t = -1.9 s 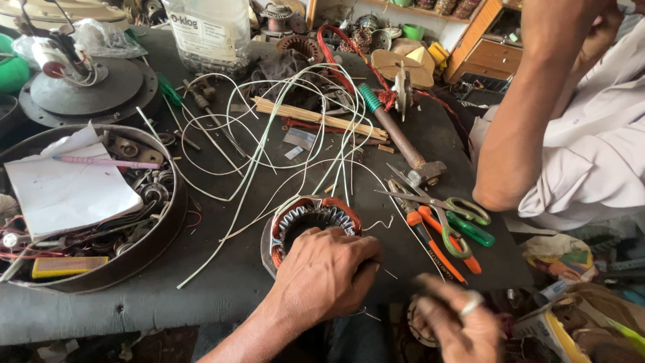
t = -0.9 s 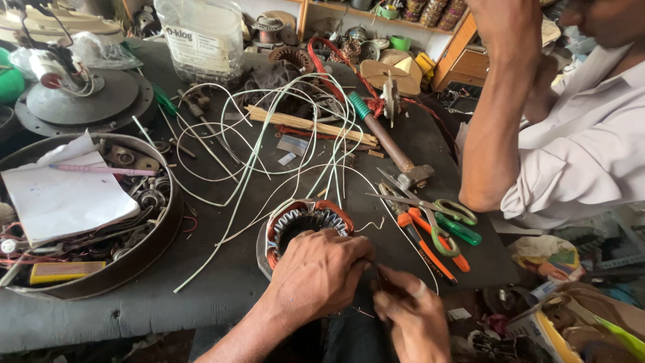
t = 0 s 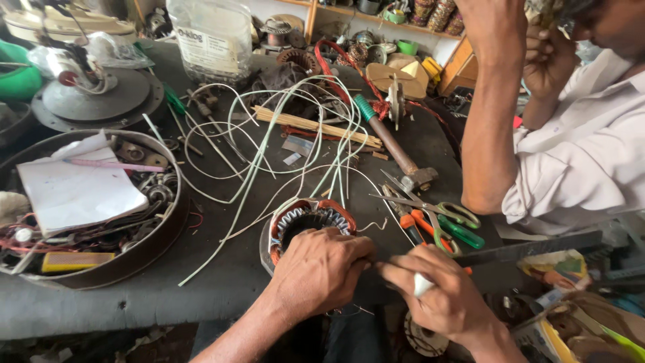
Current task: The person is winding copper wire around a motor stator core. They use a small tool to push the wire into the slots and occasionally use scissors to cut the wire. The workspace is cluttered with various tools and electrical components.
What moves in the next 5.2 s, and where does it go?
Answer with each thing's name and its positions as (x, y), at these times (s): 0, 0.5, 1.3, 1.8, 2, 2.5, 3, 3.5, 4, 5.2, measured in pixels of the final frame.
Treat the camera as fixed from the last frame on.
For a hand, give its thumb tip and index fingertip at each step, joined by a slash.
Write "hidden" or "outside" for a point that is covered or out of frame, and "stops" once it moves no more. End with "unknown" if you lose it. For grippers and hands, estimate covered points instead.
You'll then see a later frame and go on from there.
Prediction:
copper-wound motor stator: (309, 239) (309, 240) (311, 239) (311, 242) (310, 241) (308, 241) (310, 239) (318, 249) stops
dark hacksaw blade: (494, 256) (488, 263) (501, 277) (383, 323) (378, 321) (587, 206) (349, 133) stops
long white insulation sleeve: (386, 204) (386, 204) (386, 204) (386, 204) (386, 204) (386, 204) (386, 204) (399, 223) (385, 230) (383, 230)
left hand: (367, 264)/(366, 255) (367, 267)/(367, 259) (369, 268)/(367, 261) (373, 271)/(363, 264) (372, 273)/(361, 265) (367, 283)/(360, 275) (368, 280)/(369, 271) (307, 268)/(312, 258) (337, 335)/(348, 319) (313, 322)/(323, 308)
right hand: (405, 281)/(387, 267) (408, 267)/(402, 258) (412, 294)/(416, 283) (392, 309)/(381, 276) (392, 298)/(382, 279) (361, 181)/(365, 163) (460, 239)/(457, 232) (450, 318)/(439, 306) (388, 318)/(398, 318) (349, 307)/(357, 310)

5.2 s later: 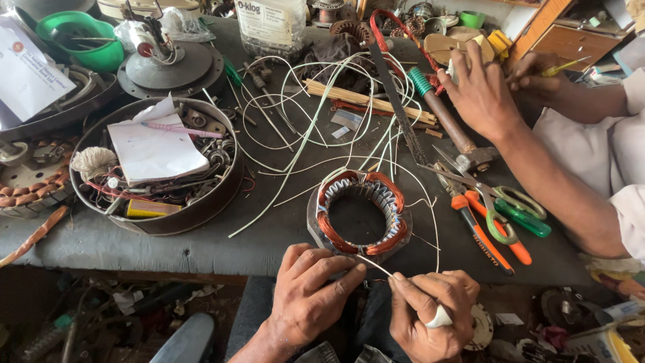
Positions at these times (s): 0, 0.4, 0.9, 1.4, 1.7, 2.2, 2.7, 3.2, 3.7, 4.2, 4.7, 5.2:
green-handled scissors: (483, 190) (483, 190) (483, 190) (483, 190) (483, 190) (483, 190) (480, 190) (561, 214) (441, 320) (444, 290) (505, 270) (475, 181)
long white insulation sleeve: (429, 202) (433, 202) (438, 202) (443, 206) (445, 207) (447, 202) (453, 196) (449, 195) (454, 204) (447, 202) (436, 204) (436, 204)
short white sleeve piece: hidden hidden hidden hidden hidden hidden hidden hidden hidden hidden (470, 246) (385, 355)
left hand: (354, 282)/(365, 269) (361, 289)/(377, 265) (370, 294)/(386, 263) (366, 291)/(389, 268) (371, 284)/(394, 267) (436, 287)/(447, 270) (471, 271)/(470, 264) (468, 264)/(472, 249) (486, 256)/(489, 248) (483, 265)/(485, 254) (459, 251)/(462, 240) (384, 337)/(378, 332)
right hand: (389, 273)/(398, 275) (396, 274)/(400, 273) (397, 281)/(405, 268) (419, 286)/(417, 277) (421, 284)/(421, 278) (447, 284)/(450, 277) (495, 222)/(509, 191) (564, 252)/(560, 240) (440, 339)/(434, 321) (436, 347)/(433, 320) (485, 304)/(529, 289) (438, 315)/(432, 281)

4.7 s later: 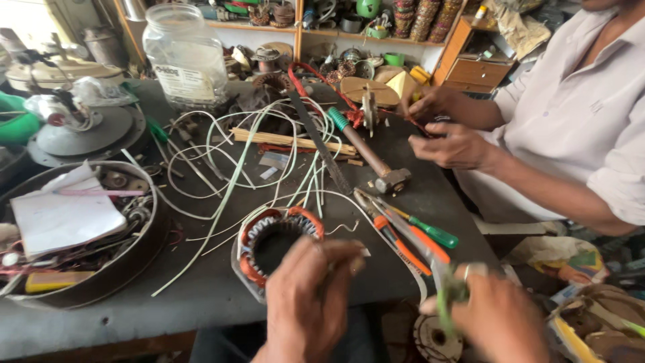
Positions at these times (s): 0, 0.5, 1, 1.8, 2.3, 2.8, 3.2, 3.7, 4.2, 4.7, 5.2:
green-handled scissors: (435, 267) (403, 190) stops
short white sleeve piece: (363, 253) outside (341, 341) (413, 312) (357, 310) (356, 307) (348, 308) (345, 311) (285, 331) (209, 302) (216, 271)
left hand: (356, 260)/(353, 249) (303, 358)/(300, 354) (297, 355)/(297, 353) (296, 322)/(305, 300) (303, 312)/(305, 294) (314, 311)/(315, 298) (313, 313)/(316, 301) (313, 314)/(315, 301) (302, 319)/(296, 303) (276, 302)/(257, 276) (270, 301)/(252, 272)
right hand: (424, 303)/(461, 281) (366, 325)/(360, 291) outside (404, 325)/(409, 315) (363, 323)/(369, 313) (371, 322)/(373, 312) (362, 323)/(366, 312) (360, 325)/(364, 315) (315, 322)/(322, 317) (282, 295)/(283, 291) (276, 284)/(285, 267)

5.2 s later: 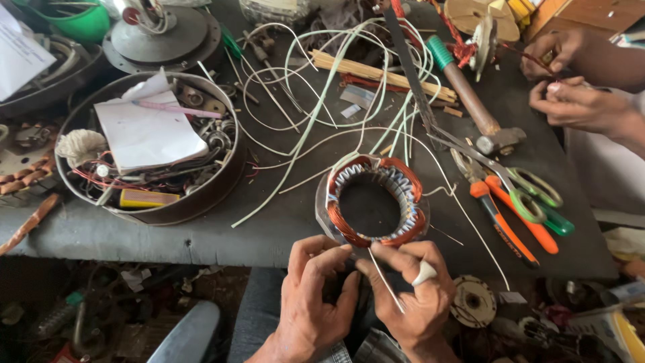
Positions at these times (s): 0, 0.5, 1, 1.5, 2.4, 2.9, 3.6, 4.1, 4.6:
copper-wound motor stator: (373, 205) (378, 209) (375, 209) (376, 214) (377, 213) (383, 212) stops
long white insulation sleeve: (453, 194) (461, 194) (451, 189) (474, 197) (487, 206) (490, 208) (482, 205) (487, 204) (469, 195)
short white sleeve piece: (386, 280) (375, 299) stops
left hand: (353, 277)/(344, 247) (388, 282)/(359, 222) (380, 276)/(375, 246) (334, 242)/(356, 211) (434, 236)/(438, 231) (432, 263)/(445, 248) (427, 267)/(440, 254) (432, 265)/(442, 250) (454, 295)/(461, 275)
right hand: (363, 261)/(379, 248) (499, 271)/(511, 254) (503, 277)/(487, 252) (594, 262)/(602, 244) (443, 264)/(450, 259) (447, 264)/(452, 259) (444, 263)/(475, 249) (452, 262)/(494, 241) (496, 50)/(499, 40)

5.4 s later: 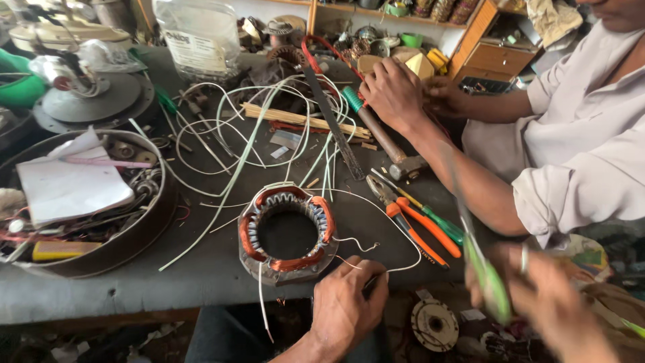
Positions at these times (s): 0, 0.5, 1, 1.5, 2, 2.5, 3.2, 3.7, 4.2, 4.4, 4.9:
green-handled scissors: (470, 232) (411, 324) (416, 328) (416, 206) (407, 205) stops
short white sleeve piece: hidden hidden (390, 300) (377, 314) (391, 356) (428, 326) (394, 274) (392, 271) (395, 275) (396, 276) (387, 275)
left hand: (385, 278)/(381, 273) (393, 284)/(390, 275) (385, 305)/(385, 299) (374, 321)/(370, 315) (373, 360)/(366, 354) (328, 293)/(339, 269) (335, 274)/(338, 252) (336, 267)/(334, 257) stops
right hand: (378, 80)/(387, 81) (392, 66)/(403, 70) (403, 132)/(413, 126) (403, 152)/(403, 138) (372, 79)/(371, 78) (376, 82)/(377, 82) (382, 80)/(382, 82) stops

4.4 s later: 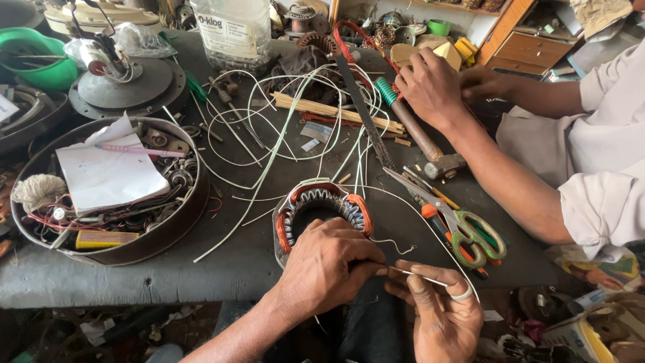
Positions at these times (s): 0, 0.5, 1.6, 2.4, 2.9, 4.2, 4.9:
left hand: (380, 272)/(376, 263) (378, 271)/(377, 261) (371, 266)/(378, 247) (373, 269)/(379, 261) stops
right hand: (420, 75)/(421, 77) (422, 71)/(421, 77) (406, 191)/(405, 185) (415, 276)/(416, 271) (409, 277)/(411, 271) (413, 274)/(412, 269) (401, 278)/(402, 269)

